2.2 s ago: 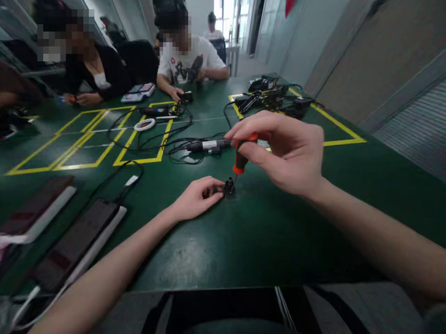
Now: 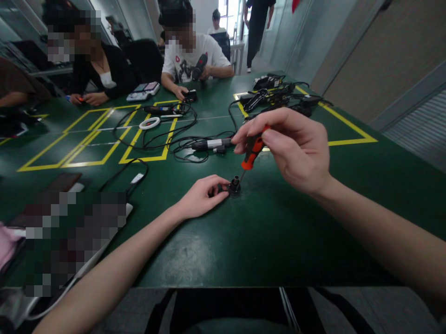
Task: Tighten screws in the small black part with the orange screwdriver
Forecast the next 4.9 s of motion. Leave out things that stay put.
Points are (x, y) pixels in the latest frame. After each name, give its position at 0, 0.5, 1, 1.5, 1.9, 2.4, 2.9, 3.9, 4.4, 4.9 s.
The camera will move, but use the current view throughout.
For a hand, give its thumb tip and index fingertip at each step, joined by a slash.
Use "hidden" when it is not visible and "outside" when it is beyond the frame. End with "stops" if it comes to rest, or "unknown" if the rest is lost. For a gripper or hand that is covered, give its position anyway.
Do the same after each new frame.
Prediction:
orange and black screwdriver: (252, 154) (249, 153) (255, 158) (254, 155) (251, 156) (254, 160) (251, 157) (250, 155) (255, 159) (251, 163)
left hand: (228, 193)/(232, 189) (227, 193)/(232, 189) (227, 193)/(231, 189) (227, 193)/(232, 189) (227, 193)/(232, 189) (228, 193)/(231, 189) (227, 193)/(231, 189) (229, 197)/(232, 183) (231, 200)/(227, 189) (234, 201)/(223, 193)
right hand: (259, 134)/(247, 139) (256, 140)/(245, 127) (251, 158)/(259, 139) (264, 140)/(243, 145) (247, 147)/(239, 143) (252, 149)/(245, 151) (255, 146)/(234, 147) (253, 147)/(234, 136) (262, 148)/(242, 153) (252, 151)/(238, 155)

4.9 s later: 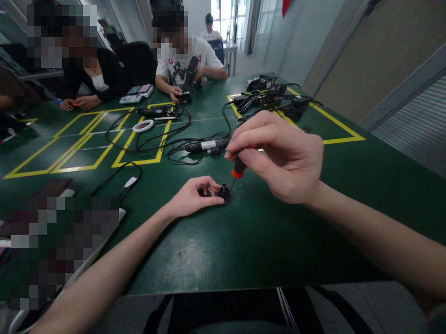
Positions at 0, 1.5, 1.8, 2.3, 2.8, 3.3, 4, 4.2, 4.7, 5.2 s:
orange and black screwdriver: (240, 165) (246, 156) (243, 159) (240, 155) (239, 155) (237, 151) (230, 150) (231, 155) (229, 137) (225, 143)
small black part: (224, 192) (224, 191) (223, 191) (224, 185) (226, 183) (229, 183) stops
left hand: (229, 202)/(217, 194) (224, 201)/(227, 185) (226, 203)/(226, 186) (223, 194)/(224, 183) (223, 190)/(218, 192) (221, 192)/(226, 186) (240, 138)/(249, 79) (251, 133)/(259, 127) (239, 137)/(254, 137) (233, 144)/(245, 144)
right hand: (240, 153)/(226, 158) (260, 125)/(245, 146) (244, 142)/(229, 145) (241, 136)/(227, 139) (240, 139)/(226, 140) (239, 142)/(222, 135) (235, 135)/(218, 125) (238, 146)/(224, 142) (229, 188)/(224, 179) (231, 188)/(226, 183)

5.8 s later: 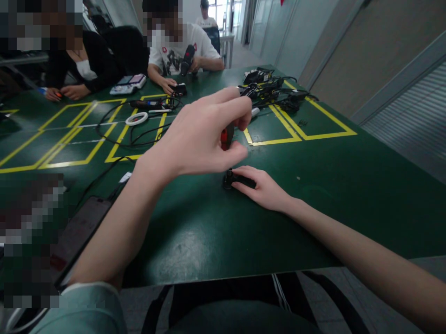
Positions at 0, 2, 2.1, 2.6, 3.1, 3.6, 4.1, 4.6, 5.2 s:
left hand: (238, 141)/(243, 139) (241, 135)/(252, 134) (244, 134)/(252, 135) (242, 137)/(251, 136) (242, 138)/(248, 135) (238, 140)/(258, 135) (248, 142)/(248, 136) (237, 141)/(254, 143) (233, 142)/(255, 141)

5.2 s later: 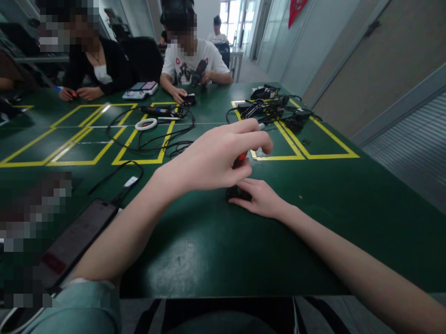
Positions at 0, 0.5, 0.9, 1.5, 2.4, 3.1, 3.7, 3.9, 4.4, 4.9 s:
left hand: (242, 159)/(262, 160) (241, 160)/(263, 160) (243, 162)/(266, 161) (242, 159)/(264, 159) (246, 157)/(263, 158) (250, 160)/(257, 161) (248, 158)/(265, 154) (244, 154)/(273, 143) (247, 153)/(264, 153) (246, 152)/(262, 151)
right hand: (227, 200)/(230, 193) (245, 187)/(234, 186) (243, 188)/(238, 188) (242, 188)/(239, 192) (230, 199)/(225, 187) (224, 198)/(227, 189) stops

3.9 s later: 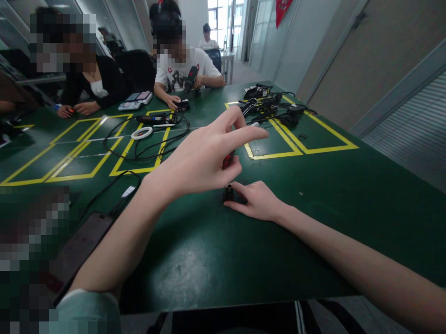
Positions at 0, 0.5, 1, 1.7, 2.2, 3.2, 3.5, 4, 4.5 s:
left hand: (236, 155)/(265, 142) (239, 155)/(257, 152) (238, 154)/(254, 151) (235, 159)/(255, 154) (243, 149)/(238, 155) (238, 138)/(250, 140) (240, 141)/(250, 144) (239, 152)/(249, 154) (241, 159)/(264, 156)

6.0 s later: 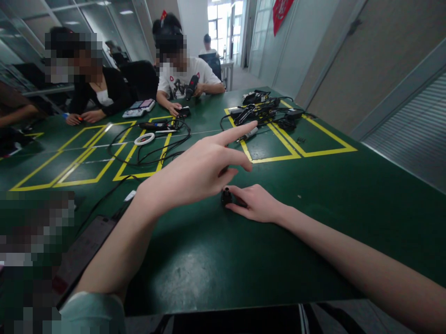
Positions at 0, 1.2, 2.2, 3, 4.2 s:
orange and black screwdriver: (224, 173) (227, 163) (222, 167) (227, 169) (227, 170)
left hand: (233, 167)/(248, 175) (243, 168)/(265, 143) (229, 161)/(257, 154) (235, 163)/(257, 160) (232, 165)/(253, 162)
right hand: (226, 204)/(222, 192) (231, 202)/(218, 186) (231, 202)/(219, 184) (228, 204)/(222, 192) (229, 203)/(225, 194)

